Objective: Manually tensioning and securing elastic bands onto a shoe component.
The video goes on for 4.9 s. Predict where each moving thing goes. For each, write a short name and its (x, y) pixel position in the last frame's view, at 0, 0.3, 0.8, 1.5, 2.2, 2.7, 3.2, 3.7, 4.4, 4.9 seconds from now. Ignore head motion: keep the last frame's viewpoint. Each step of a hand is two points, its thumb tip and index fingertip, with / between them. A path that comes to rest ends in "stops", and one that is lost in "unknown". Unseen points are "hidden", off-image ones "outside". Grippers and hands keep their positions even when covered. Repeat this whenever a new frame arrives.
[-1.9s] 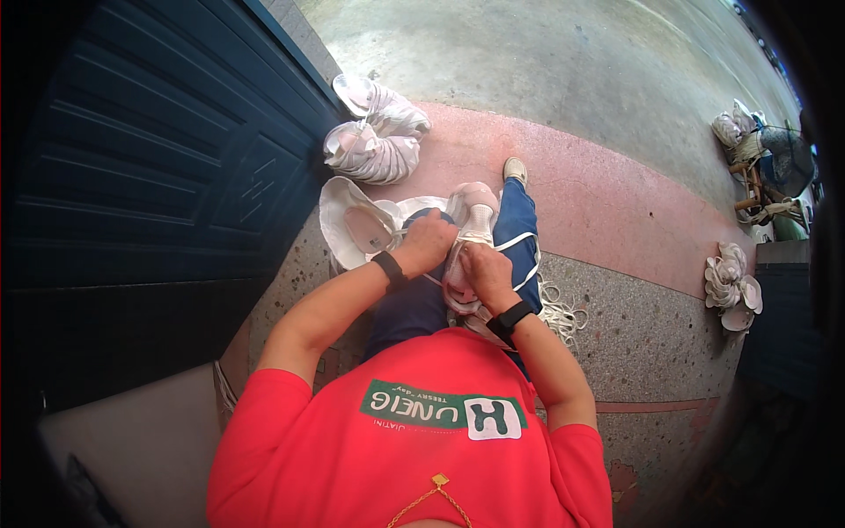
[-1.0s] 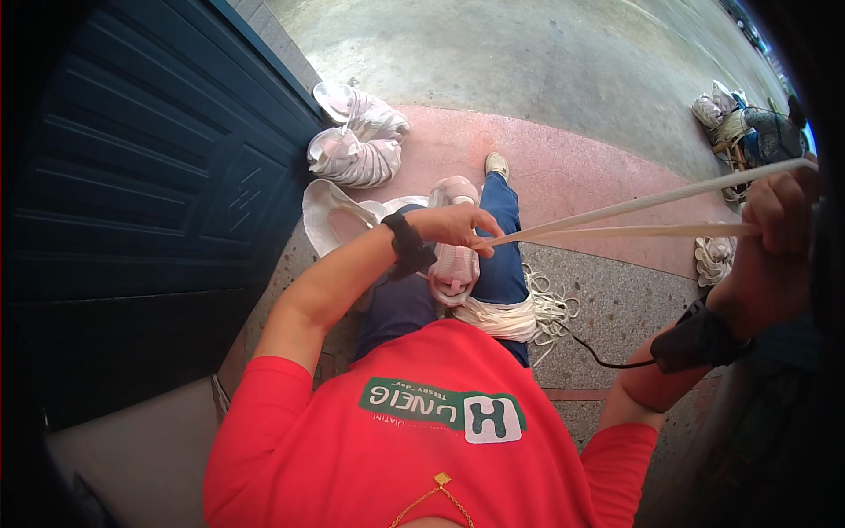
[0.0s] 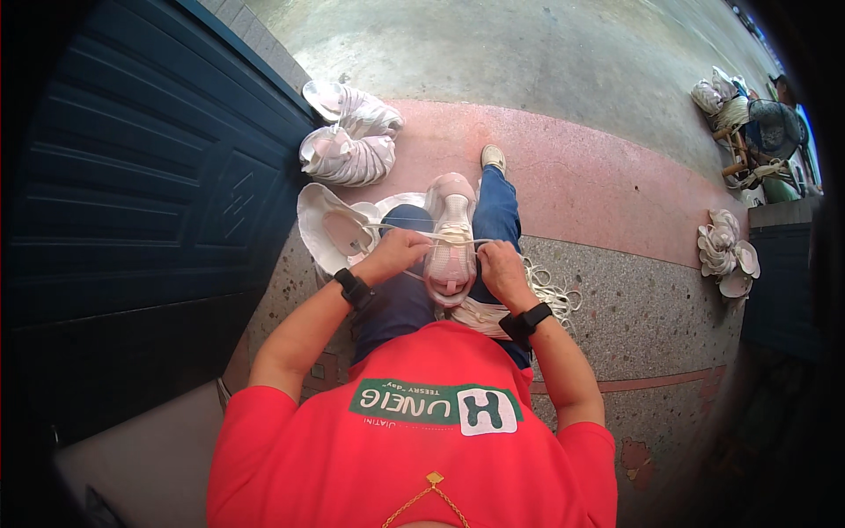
white flat shoelace: (454, 238) (450, 233) (452, 235) (464, 237) (514, 243) (461, 240) (449, 238) stops
left hand: (427, 248)/(428, 253) (420, 248)/(419, 249) (434, 244)/(426, 247) (448, 242)/(448, 239) (468, 246)/(467, 241) (438, 254)/(436, 251) (437, 238)/(435, 231) (447, 243)/(445, 246) (439, 234)/(435, 233) (436, 249)/(435, 251)
right hand: (481, 255)/(483, 256) (476, 252)/(477, 250) (475, 250)/(483, 251) (474, 255)/(473, 249) (717, 214)/(701, 219) (514, 229)/(505, 229) (467, 260)/(470, 261) (461, 256)/(462, 257) (473, 255)/(477, 241) (468, 236)/(466, 241)

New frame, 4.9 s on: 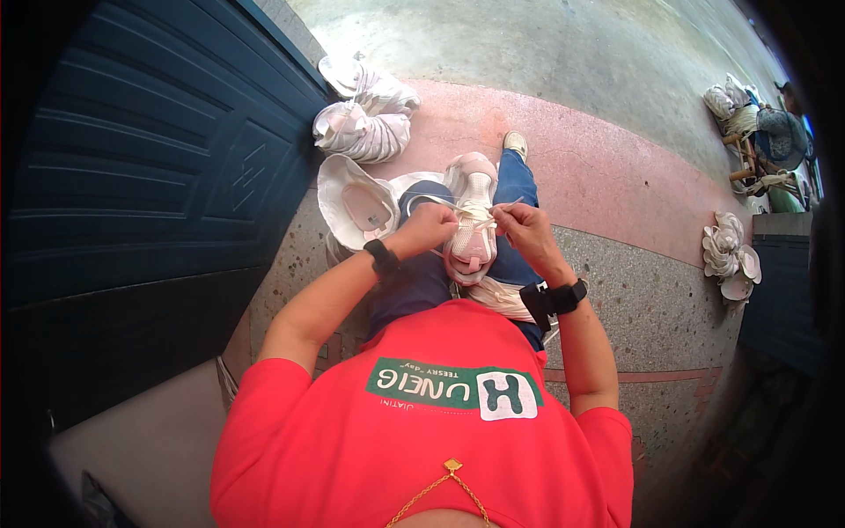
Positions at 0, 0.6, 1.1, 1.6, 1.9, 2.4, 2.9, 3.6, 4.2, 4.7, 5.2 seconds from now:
left hand: (458, 226)/(456, 228) (477, 225)/(471, 224) (483, 219)/(472, 223) (480, 215)/(473, 219) (372, 166)/(378, 168) (285, 160)/(293, 165) (459, 215)/(458, 211) (459, 222)/(457, 220) (448, 232)/(449, 238) (455, 225)/(448, 222) (451, 225)/(445, 224)
right hand: (494, 212)/(490, 218) (475, 220)/(472, 219) (497, 218)/(498, 215) (493, 232)/(494, 232) (612, 246)/(612, 249) (651, 298)/(650, 303) (505, 235)/(506, 230) (508, 249)/(510, 245) (526, 247)/(525, 249) (495, 228)/(495, 216) (506, 231)/(508, 220)

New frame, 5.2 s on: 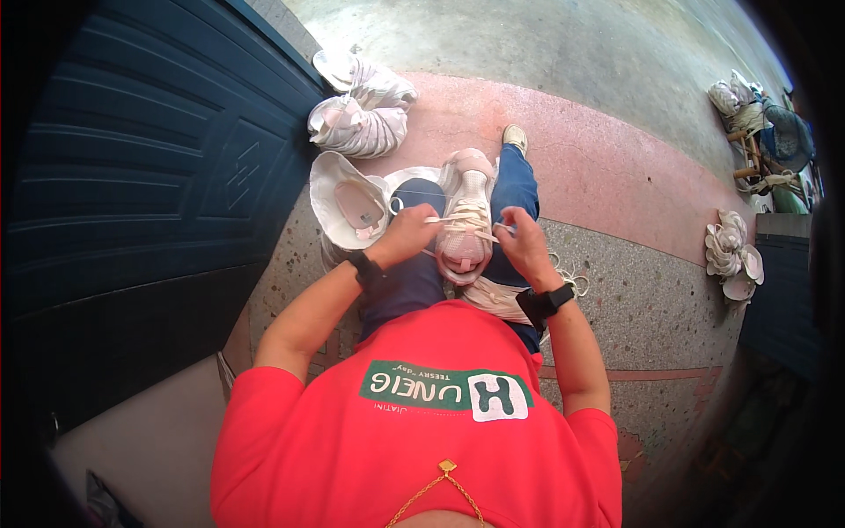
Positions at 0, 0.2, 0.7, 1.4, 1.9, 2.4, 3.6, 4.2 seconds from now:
white flat shoelace: (467, 219) (466, 222) (454, 211) (485, 215) (480, 213) (466, 216) stops
left hand: (442, 224)/(437, 223) (420, 218)/(417, 226) (413, 209)/(415, 201) (484, 224)/(482, 218) (478, 220)/(472, 213) (437, 192)/(438, 200) (437, 229)/(435, 229) (447, 241)/(440, 234)
right hand: (501, 230)/(503, 219) (511, 246)/(509, 247) (482, 230)/(477, 215) (490, 220)/(486, 212) (479, 222)/(474, 214) (478, 224)/(473, 212) (501, 239)/(502, 238) (493, 238)/(497, 239)

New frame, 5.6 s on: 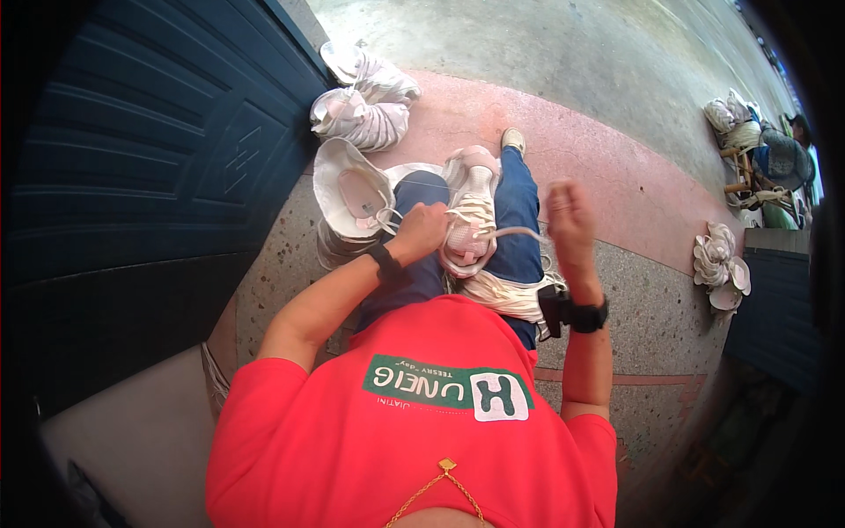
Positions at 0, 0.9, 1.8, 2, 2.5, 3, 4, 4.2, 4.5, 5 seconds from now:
left hand: (447, 219)/(442, 219) (452, 207)/(455, 202) (411, 176)/(413, 186) (436, 228)/(437, 232) (436, 223)/(432, 229) (446, 222)/(440, 227) (453, 242)/(451, 238) (457, 245)/(454, 240) (468, 217)/(468, 214) (323, 193)/(306, 189)
right hand: (549, 197)/(541, 200) (619, 210)/(607, 210) (560, 226)/(554, 223) (534, 229)/(527, 233) (637, 223)/(631, 212) (530, 248)/(528, 245) (494, 244)/(495, 241) (491, 245)/(492, 243) (491, 215)/(493, 219) (540, 266)/(542, 264)

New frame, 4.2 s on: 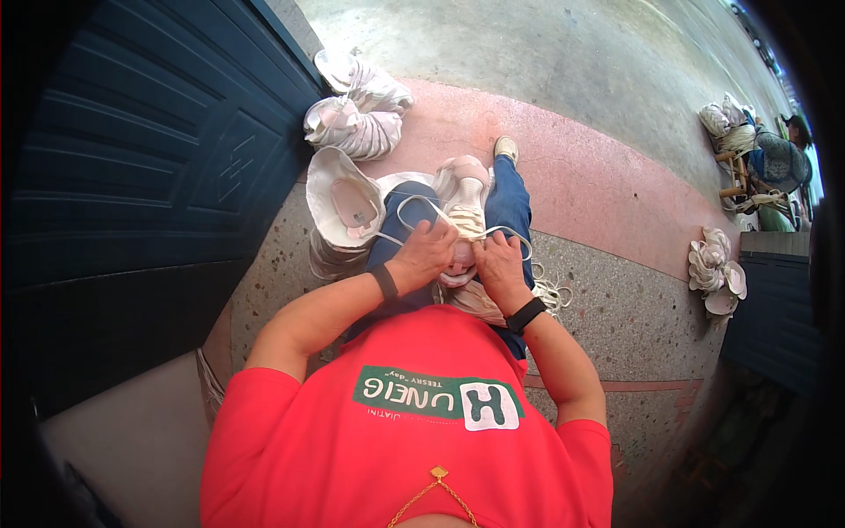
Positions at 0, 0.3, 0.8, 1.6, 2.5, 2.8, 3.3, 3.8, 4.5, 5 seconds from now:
pink and white shoe upper: (345, 197) (345, 197) (343, 202) (426, 212) (430, 241) (461, 226) (458, 239) (462, 216) (473, 208) (473, 208)
pink and white shoe upper: hidden hidden hidden hidden (345, 189) (346, 220) stops
white flat shoelace: hidden hidden hidden (587, 185) (516, 253) (502, 265) (585, 287) (441, 296) (487, 243) (518, 245)
left hand: (446, 255)/(443, 250) (457, 227)/(456, 224) (315, 202)/(299, 197) (411, 225)/(401, 225) (356, 254)/(357, 234) (439, 288)/(450, 270) (435, 297)/(438, 287) (445, 280)/(445, 272) (473, 265)/(479, 260) (469, 215)/(466, 208)
right hand: (481, 255)/(482, 253) (480, 226)/(482, 229) (530, 276)/(531, 274) (547, 234)/(540, 219) (482, 232)/(472, 236) (521, 209)/(512, 216) (570, 272)/(563, 274) (436, 285)/(443, 274) (499, 239)/(482, 239) (527, 211)/(519, 210)

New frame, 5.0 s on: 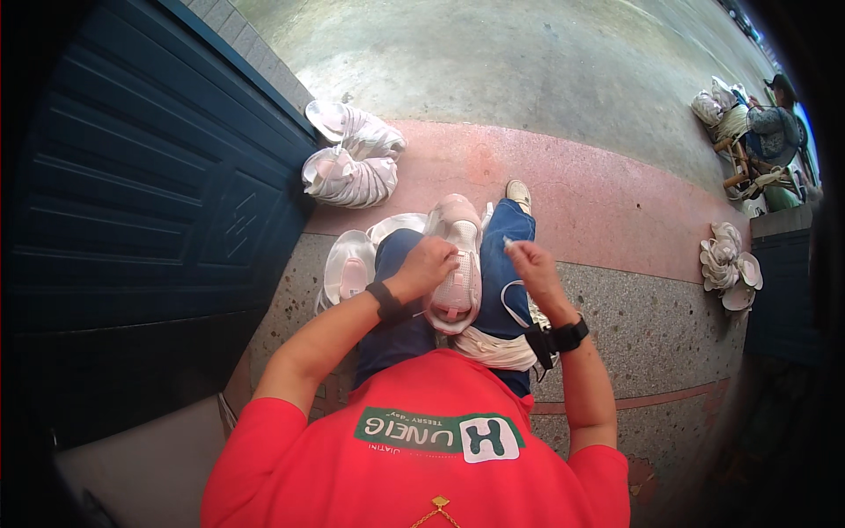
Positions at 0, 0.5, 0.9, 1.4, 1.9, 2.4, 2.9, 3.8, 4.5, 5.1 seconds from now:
white flat shoelace: (507, 286) (474, 254) (475, 254) (473, 254) (471, 248) (464, 253) (454, 258) (465, 256) stops
left hand: (456, 263)/(452, 256) (462, 256)/(455, 253) (463, 255)/(454, 254) (464, 255)/(454, 253) (461, 258)/(455, 250) (458, 254)/(467, 245) (163, 224)/(166, 221) (436, 263)/(436, 263) (444, 255)/(441, 255) (452, 268)/(444, 256)
right hand: (512, 252)/(505, 252) (485, 258)/(486, 258) (484, 257)/(486, 258) (480, 256)/(481, 257) (474, 254)/(475, 251) (467, 259)/(467, 245) (662, 320)/(658, 324) (490, 280)/(488, 281) (486, 255)/(488, 260) (483, 258)/(485, 263)

